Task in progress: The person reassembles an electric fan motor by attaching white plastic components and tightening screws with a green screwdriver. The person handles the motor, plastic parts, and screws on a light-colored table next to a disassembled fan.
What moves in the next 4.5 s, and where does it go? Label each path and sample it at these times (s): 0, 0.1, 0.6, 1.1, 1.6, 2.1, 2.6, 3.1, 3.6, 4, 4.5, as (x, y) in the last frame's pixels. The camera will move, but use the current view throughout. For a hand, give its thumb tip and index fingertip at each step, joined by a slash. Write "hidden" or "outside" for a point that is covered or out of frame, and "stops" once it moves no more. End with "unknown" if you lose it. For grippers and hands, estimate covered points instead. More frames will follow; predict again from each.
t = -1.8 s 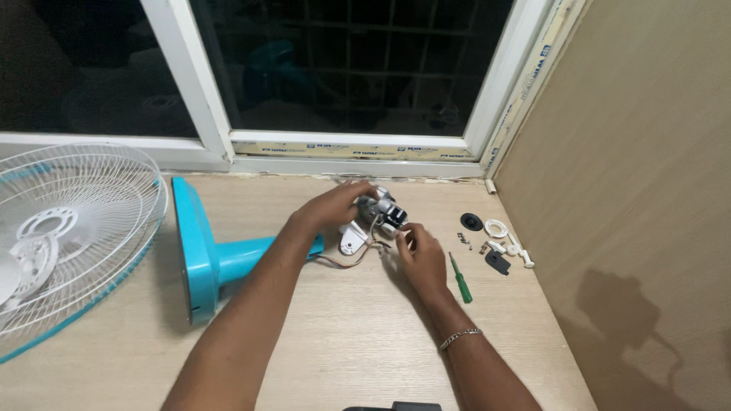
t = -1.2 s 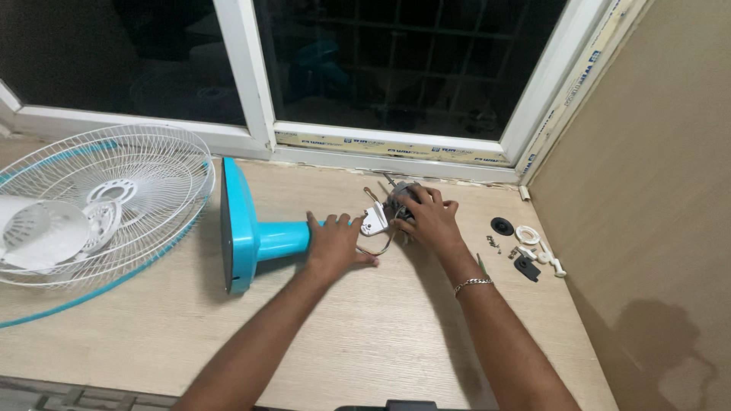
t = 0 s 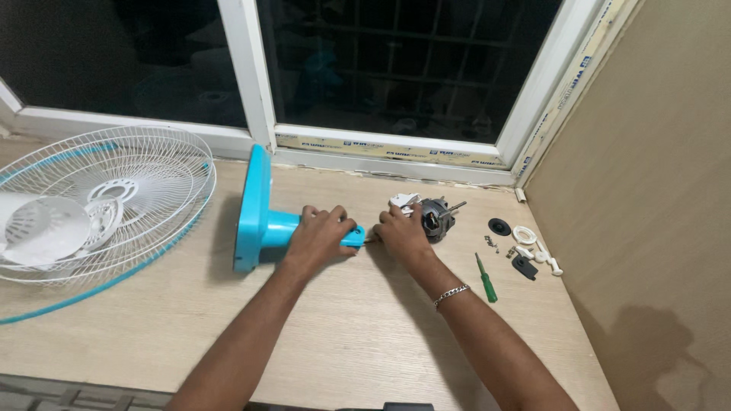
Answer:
metal fan motor: (433, 218) (431, 218) (424, 220) (426, 223) (411, 230) (407, 235) (400, 237) (394, 233) (397, 231) (393, 229) (385, 220)
blue fan base: (272, 223) (275, 218) (273, 215) (276, 204) (269, 197) stops
left hand: (353, 257)/(352, 230) (354, 256)/(354, 229) (368, 253)/(367, 234) (361, 236)/(366, 231) (375, 258)/(383, 223) (390, 260)/(393, 226) (382, 259)/(379, 225) (374, 255)/(370, 218) (375, 253)/(376, 220) (371, 252)/(371, 218) (369, 242)/(363, 211)
right hand: (384, 235)/(379, 233) (379, 234)/(373, 231) (417, 209)/(432, 195) (428, 225)/(445, 199) (411, 235)/(420, 213) (406, 235)/(418, 217) (433, 231)/(443, 238) (452, 221)/(442, 218) (452, 221)/(442, 215) (453, 227)/(437, 217) (386, 245)/(404, 233)

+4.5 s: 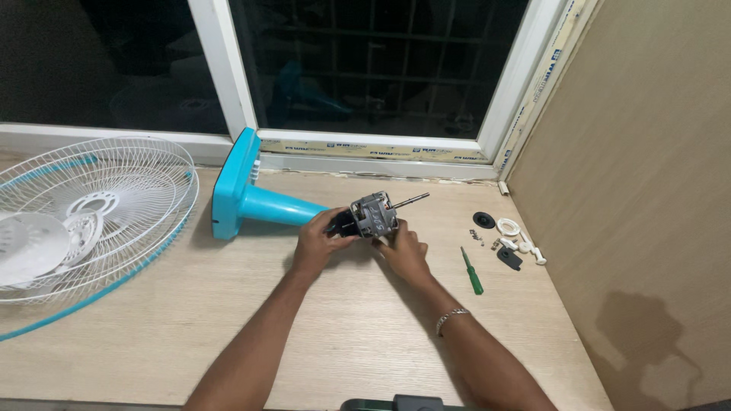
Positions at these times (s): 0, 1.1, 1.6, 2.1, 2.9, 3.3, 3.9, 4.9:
metal fan motor: (371, 216) (377, 228) stops
small white plastic gear: (524, 248) (524, 248) hidden hidden (469, 248) (460, 249) (451, 247) (365, 221)
white plastic shaft: (527, 239) (527, 239) (527, 239) (527, 239) (527, 239) hidden hidden (391, 218)
left hand: (356, 239)/(349, 208) (359, 248)/(356, 219) (373, 259)/(370, 211) (460, 261)/(458, 237) (467, 267)/(474, 236) (463, 258)/(464, 243) (455, 255)/(455, 241) (365, 228)/(365, 215)
right hand: (373, 240)/(391, 227) (434, 232)/(437, 229) (530, 236)/(532, 231) (547, 251)/(537, 232) (473, 252)/(474, 240) (518, 248)/(516, 241) (534, 241)/(532, 244) (399, 223)/(393, 215)

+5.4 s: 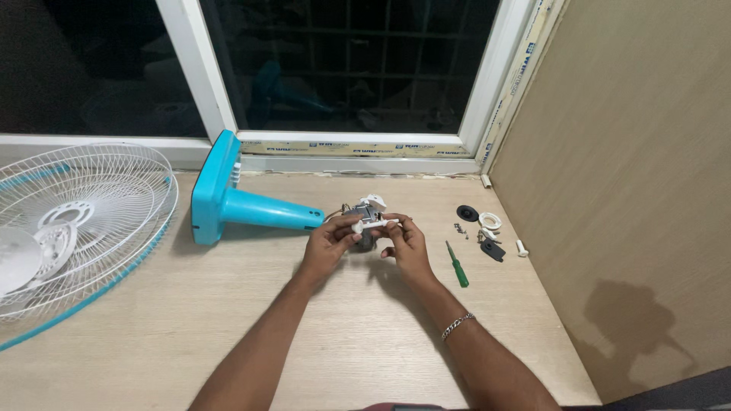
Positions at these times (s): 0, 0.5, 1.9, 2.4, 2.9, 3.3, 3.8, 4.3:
small white plastic gear: (358, 227) (365, 233) (353, 227) (359, 231) (362, 232) (365, 234) (368, 230) (389, 218)
white plastic shaft: (379, 224) (378, 235) (391, 223) (375, 232) (371, 236) (373, 238) (372, 234) (392, 221)
left hand: (359, 236)/(362, 217) (366, 241)/(371, 224) (359, 236)/(357, 218) (363, 241)/(362, 221) (363, 243)/(360, 226) (365, 245)/(363, 228) (367, 249)/(358, 222) (290, 321)/(304, 274)
right hand: (393, 222)/(384, 218) (376, 239)/(371, 224) (404, 221)/(399, 216) (380, 236)/(378, 228) (373, 243)/(374, 229) (374, 241)/(376, 232) (371, 239)/(372, 223) (389, 225)/(396, 207)

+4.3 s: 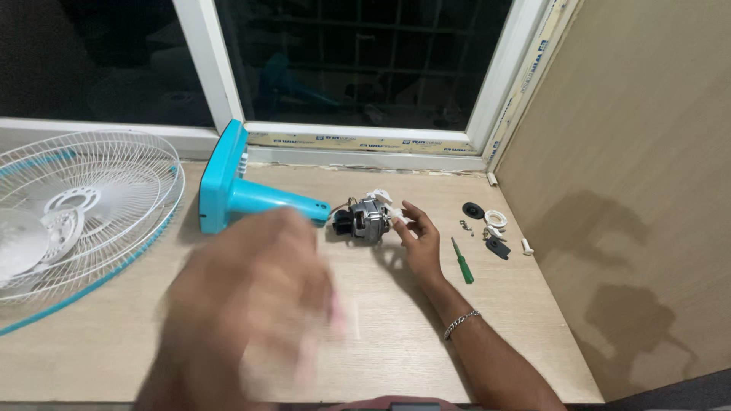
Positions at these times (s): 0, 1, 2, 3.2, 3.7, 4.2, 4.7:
small white plastic gear: (395, 215) (399, 215) (394, 214) (363, 241) (362, 239) (378, 226) (368, 233)
white plastic shaft: (399, 217) (403, 217) (396, 217) (354, 240) (367, 241) (378, 227) (370, 234)
left hand: (303, 310)/(317, 264) (330, 170)/(330, 161) (367, 246)/(347, 220) (360, 249)/(361, 233) (361, 250)/(361, 232) (358, 257)/(352, 211) (357, 251)/(357, 218)
right hand: (395, 222)/(401, 204) (397, 221)/(398, 209) (395, 223)/(392, 205) (373, 241)/(372, 245) (375, 243)/(365, 233) (386, 234)/(383, 225) (376, 245)/(376, 235)

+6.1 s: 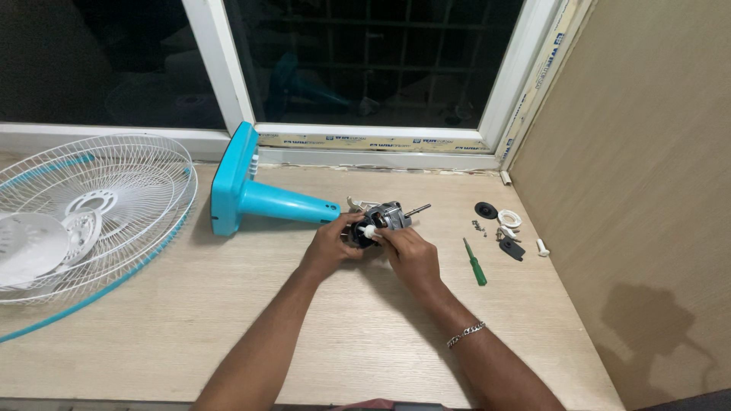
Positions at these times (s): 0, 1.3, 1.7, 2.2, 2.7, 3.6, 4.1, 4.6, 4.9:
small white plastic gear: (369, 231) (386, 236) (396, 229) stops
white plastic shaft: (368, 231) (389, 237) (399, 230) (401, 231) hidden hidden (395, 232) (395, 230) hidden
left hand: (367, 253)/(363, 215) (379, 257)/(374, 216) (385, 251)/(381, 220) (388, 259)/(381, 224) (390, 255)/(377, 208) (388, 252)/(372, 208) stops
right hand: (380, 240)/(379, 231) (393, 243)/(389, 234) (398, 240)/(396, 223) (406, 232)/(403, 228) (399, 227)/(401, 232) (399, 226)/(401, 232) (398, 229)/(399, 223) (399, 232)/(398, 226) (398, 224)/(400, 231)

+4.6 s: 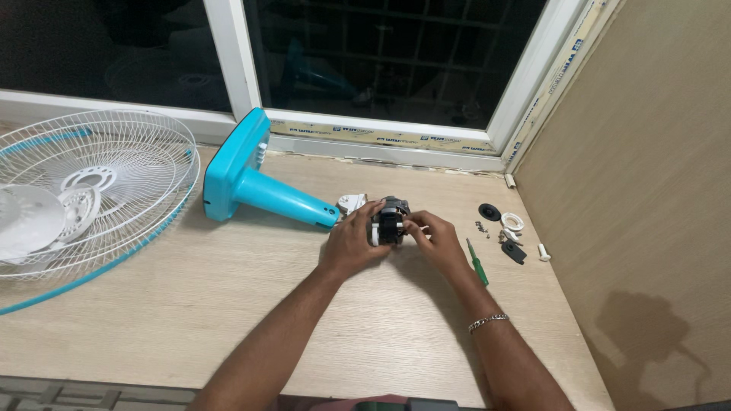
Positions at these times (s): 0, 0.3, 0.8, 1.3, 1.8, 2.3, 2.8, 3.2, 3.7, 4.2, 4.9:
small white plastic gear: (400, 226) (400, 227) (391, 225) (381, 224) (372, 222) stops
white plastic shaft: (402, 226) hidden hidden hidden (374, 224) stops
black plastic cover plate: (513, 251) (513, 251) (513, 251) (513, 251) (513, 251) (513, 251) (513, 251) (517, 250) (527, 247) (469, 238) (409, 217)
left hand: (391, 250)/(379, 201) (391, 248)/(379, 201) (393, 248)/(378, 200) (388, 250)/(383, 215) (360, 238)/(369, 208) (369, 230)/(368, 206) (368, 227)/(374, 208) (386, 229)/(389, 189) (454, 224)/(453, 208) (452, 239)/(455, 222) (357, 214)/(360, 199)
right hand: (405, 228)/(405, 222) (405, 220)/(406, 227) (404, 223)/(404, 223) (396, 232)/(400, 231) (402, 222)/(397, 228) (453, 213)/(458, 223) (518, 218)/(519, 227) (519, 246)/(533, 241) (513, 253)/(523, 245) (453, 243)/(451, 235) (414, 223)/(411, 216)

